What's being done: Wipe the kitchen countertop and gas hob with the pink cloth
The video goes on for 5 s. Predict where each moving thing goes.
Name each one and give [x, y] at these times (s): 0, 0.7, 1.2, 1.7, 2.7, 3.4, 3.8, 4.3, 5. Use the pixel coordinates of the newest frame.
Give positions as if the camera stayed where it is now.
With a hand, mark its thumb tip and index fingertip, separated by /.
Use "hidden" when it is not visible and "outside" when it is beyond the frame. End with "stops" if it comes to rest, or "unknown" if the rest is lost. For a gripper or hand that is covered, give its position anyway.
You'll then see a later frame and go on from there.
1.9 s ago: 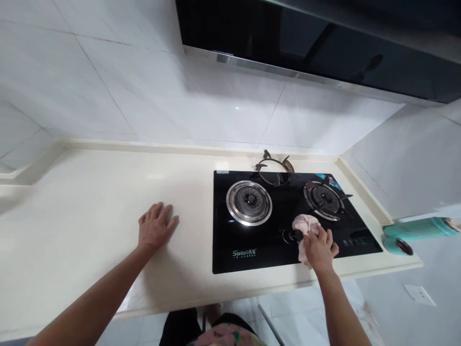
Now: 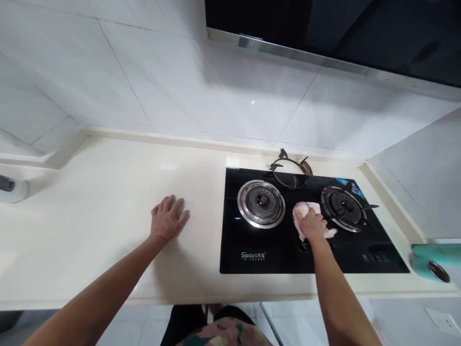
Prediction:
pink cloth with purple band: [308, 217] [232, 277] [343, 327] [332, 282] [180, 275] [119, 299] [151, 269] [134, 267] [125, 302]
left hand: [186, 211]/[183, 201] [186, 213]/[183, 202] [186, 213]/[183, 202] [186, 213]/[182, 203] [57, 268]/[58, 252] [55, 270]/[58, 255] [55, 270]/[59, 255] [57, 271]/[59, 257] [46, 272]/[52, 259]
right hand: [297, 210]/[309, 210] [224, 296]/[224, 276] [339, 319]/[340, 309] [317, 271]/[339, 269] [153, 287]/[166, 262] [111, 288]/[129, 258] [165, 251]/[182, 236] [120, 275]/[135, 251] [134, 318]/[113, 303]

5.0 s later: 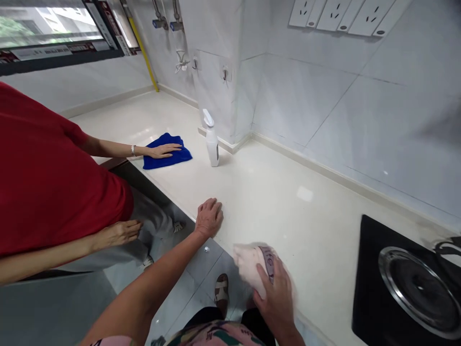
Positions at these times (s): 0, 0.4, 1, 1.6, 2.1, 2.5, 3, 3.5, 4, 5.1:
pink cloth with purple band: [258, 269] [319, 302] [327, 279] [334, 247] [321, 188] [277, 184] [328, 209] [287, 224] [308, 227] [304, 223]
left hand: [220, 212]/[222, 205] [221, 210]/[221, 200] [221, 210]/[220, 200] [256, 218]/[261, 206] [256, 221]/[262, 206] [255, 218]/[259, 200] [254, 216]/[257, 200] [255, 216]/[256, 202] stops
right hand: [260, 286]/[257, 265] [319, 305]/[330, 301] [322, 269]/[336, 271] [329, 233]/[340, 233] [316, 179]/[323, 179] [266, 184]/[271, 173] [317, 205]/[322, 199] [297, 219]/[290, 214] [334, 222]/[317, 226] [325, 238]/[320, 230]

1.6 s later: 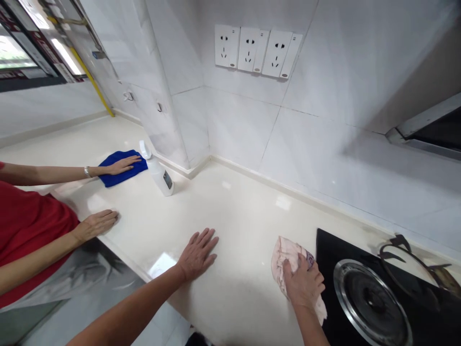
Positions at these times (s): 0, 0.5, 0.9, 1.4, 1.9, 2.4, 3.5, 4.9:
pink cloth with purple band: [295, 273] [280, 208] [237, 209] [287, 230] [245, 257] [267, 256] [260, 254] [265, 248]
right hand: [288, 259]/[300, 256] [274, 200]/[282, 197] [226, 211]/[230, 198] [277, 227]/[282, 219] [253, 250]/[249, 242] [288, 248]/[275, 254] [279, 270]/[275, 260] [271, 263]/[273, 271]

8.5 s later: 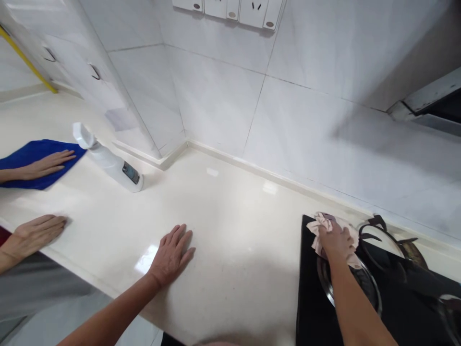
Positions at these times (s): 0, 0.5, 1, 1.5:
pink cloth with purple band: [333, 237] [294, 262] [298, 277] [246, 226]
right hand: [327, 223]/[334, 221] [283, 267]/[285, 255] [284, 279]/[289, 264] [235, 227]/[243, 213]

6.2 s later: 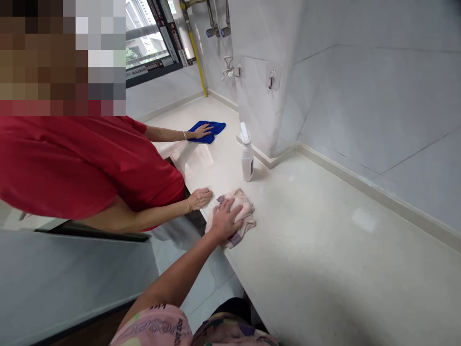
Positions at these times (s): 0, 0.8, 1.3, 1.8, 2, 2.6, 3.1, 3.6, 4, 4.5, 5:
pink cloth with purple band: [232, 217] [281, 318] [245, 257] outside outside outside outside outside outside outside outside
left hand: [241, 221]/[242, 207] outside/[296, 319] [259, 270]/[254, 248] outside outside [289, 280]/[292, 267] [290, 280]/[291, 267] [288, 277]/[290, 264] [287, 277]/[289, 264] [285, 279]/[288, 268] [284, 281]/[288, 270]

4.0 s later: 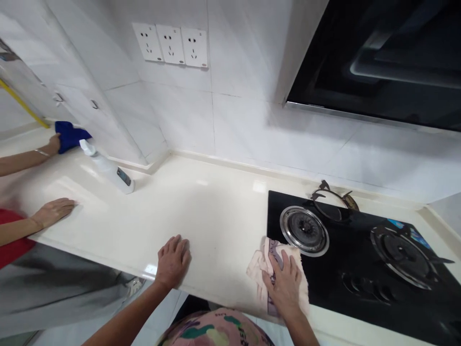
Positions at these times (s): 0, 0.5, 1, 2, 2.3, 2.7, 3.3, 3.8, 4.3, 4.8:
pink cloth with purple band: [278, 276] [272, 214] [267, 196] [240, 276] [197, 244] [245, 239] [261, 248] [234, 238] [232, 210] [230, 186]
left hand: [184, 251]/[186, 242] [183, 254]/[185, 244] [182, 255]/[185, 246] [184, 255]/[187, 245] [171, 238]/[176, 228] [176, 218]/[180, 208] stops
right hand: [267, 270]/[270, 255] [264, 209]/[272, 200] [257, 194]/[264, 186] [223, 285]/[228, 265] [179, 256]/[180, 236] [236, 235]/[245, 228] [258, 243]/[268, 238] [229, 234]/[233, 225] unknown

